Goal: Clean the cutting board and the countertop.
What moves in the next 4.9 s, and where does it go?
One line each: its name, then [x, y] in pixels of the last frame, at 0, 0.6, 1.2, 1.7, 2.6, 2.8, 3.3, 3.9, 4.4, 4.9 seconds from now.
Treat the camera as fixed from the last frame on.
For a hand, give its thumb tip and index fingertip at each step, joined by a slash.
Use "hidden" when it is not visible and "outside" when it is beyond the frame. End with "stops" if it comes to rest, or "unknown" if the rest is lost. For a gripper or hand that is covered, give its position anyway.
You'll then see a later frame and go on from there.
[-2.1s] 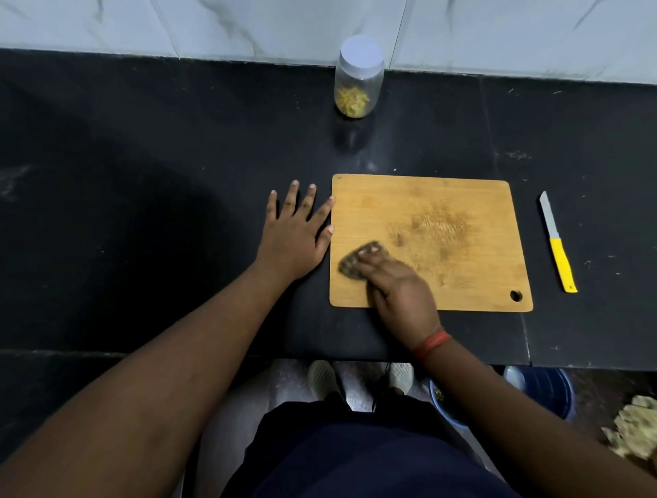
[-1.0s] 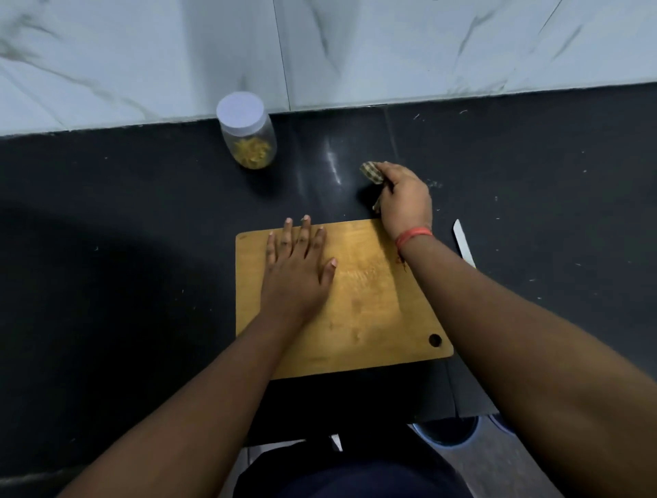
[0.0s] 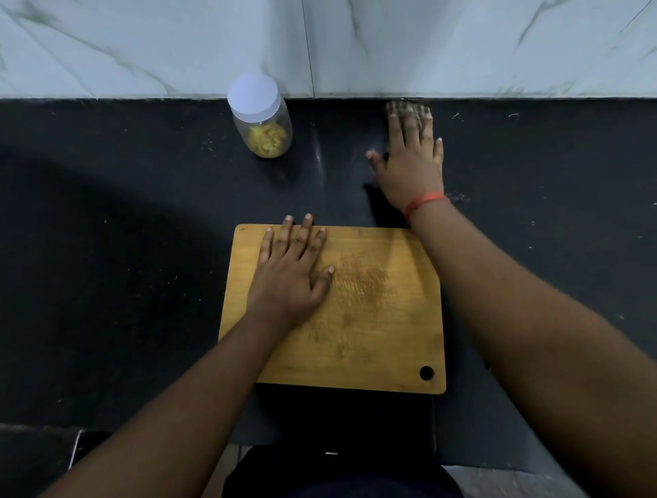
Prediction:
wooden cutting board: [335, 305] [335, 305] [235, 303] [61, 327] [51, 317] [58, 314] stops
checkered cloth: [409, 115] [409, 136] [409, 136] [409, 136] [409, 136] [409, 136] [409, 136] [405, 118] [400, 156] [399, 238]
left hand: [329, 265]/[318, 224] [287, 286]/[272, 252] [138, 300]/[143, 280] outside [47, 331]/[8, 311] [113, 295]/[82, 267] [224, 267]/[197, 225] [296, 273]/[271, 229] [323, 276]/[301, 234] [355, 268]/[339, 227]
right hand: [373, 153]/[397, 120] [398, 310]/[424, 285] [300, 243]/[326, 238] [42, 229]/[85, 214] [92, 260]/[102, 218] [144, 230]/[156, 189] [253, 135]/[265, 99] [387, 153]/[397, 125] [413, 189]/[407, 158] [422, 262]/[408, 231]

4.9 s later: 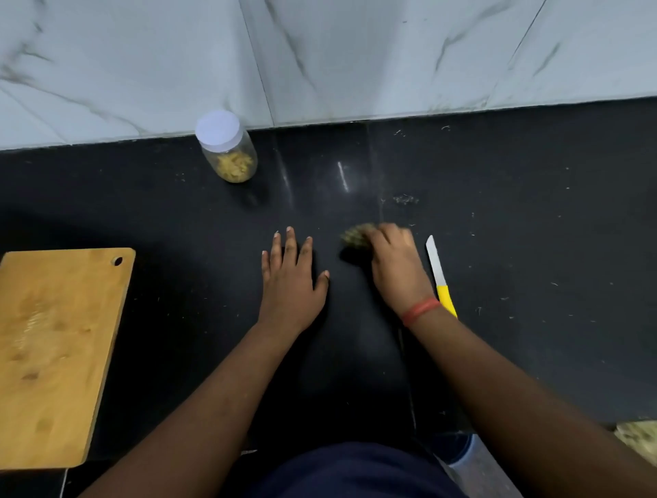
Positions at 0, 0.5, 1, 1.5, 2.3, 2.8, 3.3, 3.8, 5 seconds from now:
checkered cloth: [359, 238] [346, 263] [334, 281] [288, 289] [295, 204] [219, 229] [175, 241] [129, 368] [308, 307]
left hand: [324, 269]/[306, 234] [327, 268]/[308, 234] [295, 281]/[280, 252] [250, 302]/[236, 273] [187, 331]/[177, 300] [144, 344]/[134, 312] [109, 350]/[101, 320] [96, 361]/[85, 330] [204, 357]/[192, 324]
right hand: [382, 257]/[367, 231] [361, 285]/[346, 263] [352, 304]/[333, 278] [312, 303]/[292, 280] [312, 225]/[306, 205] [241, 246]/[234, 227] [202, 246]/[192, 232] [163, 358]/[146, 351] [336, 323]/[317, 302]

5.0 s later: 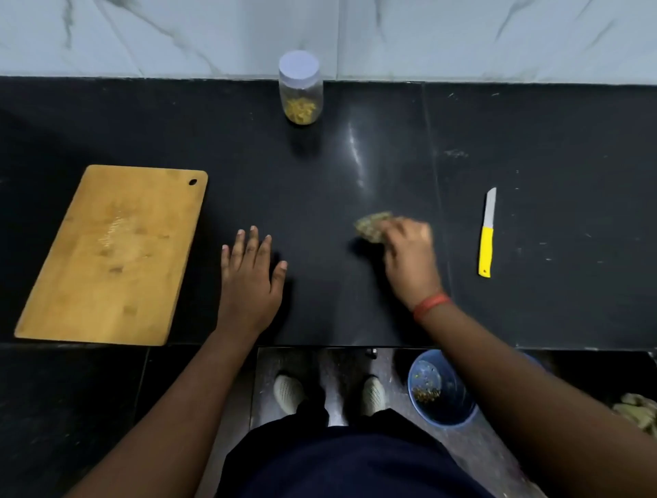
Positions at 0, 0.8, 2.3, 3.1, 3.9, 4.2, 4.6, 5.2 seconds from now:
checkered cloth: [375, 227] [407, 186] [440, 289] [325, 319] [258, 258] [228, 335] [197, 318] [194, 320]
left hand: [280, 261]/[265, 238] [347, 277]/[326, 250] [342, 309]/[329, 278] [252, 335]/[245, 301] [185, 352]/[175, 315] [175, 352]/[163, 318] [169, 348]/[157, 314] [151, 346]/[139, 315]
right hand: [395, 245]/[380, 226] [420, 208]/[401, 189] [461, 319]/[450, 290] [346, 335]/[329, 310] [271, 278]/[253, 253] [252, 339]/[225, 320] [211, 329]/[186, 315] [217, 339]/[186, 322]

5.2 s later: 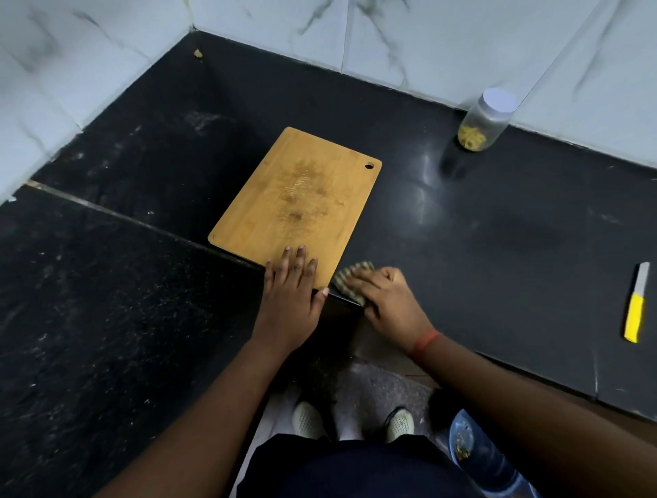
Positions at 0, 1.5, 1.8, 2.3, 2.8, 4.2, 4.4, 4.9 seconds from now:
wooden cutting board: [299, 202] [299, 202] [299, 202] [299, 202] [299, 202] [471, 236] [502, 251] [504, 254]
checkered cloth: [352, 280] [554, 174] [576, 146] [570, 162] stops
left hand: [322, 288]/[310, 259] [524, 217]/[505, 198] [513, 211]/[494, 191] [478, 206]/[462, 188] [331, 216]/[310, 204] [428, 190]/[413, 174] [465, 198]/[452, 188] [458, 204]/[445, 189]
right hand: [371, 304]/[348, 279] [528, 191]/[542, 171] [556, 161]/[567, 144] [527, 169]/[543, 150] [354, 162]/[361, 144] [553, 224]/[550, 240] [587, 249]/[581, 269] [577, 251]/[593, 259]

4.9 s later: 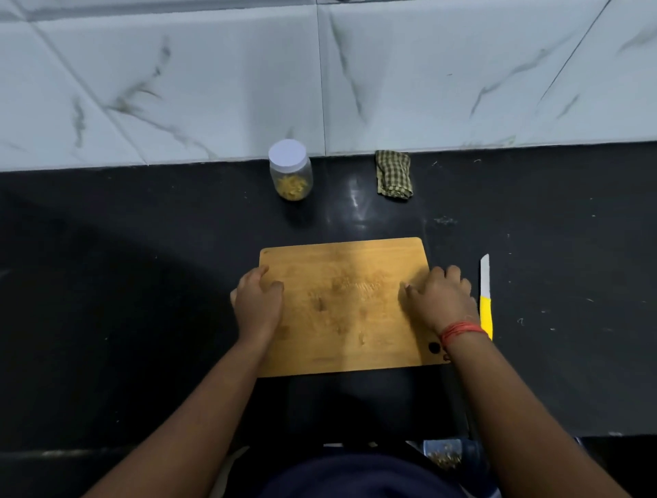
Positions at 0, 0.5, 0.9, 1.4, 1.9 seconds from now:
clear jar with white lid: [291, 170] [291, 170] [290, 169] [304, 244] [303, 241]
left hand: [274, 281]/[264, 264] [276, 189]/[252, 162] [276, 180]/[284, 158] [282, 271]/[285, 237] [317, 290]/[318, 255]
right hand: [409, 281]/[432, 277] [302, 188]/[307, 173] [307, 179]/[302, 160] [339, 275]/[327, 227] [410, 270]/[416, 247]

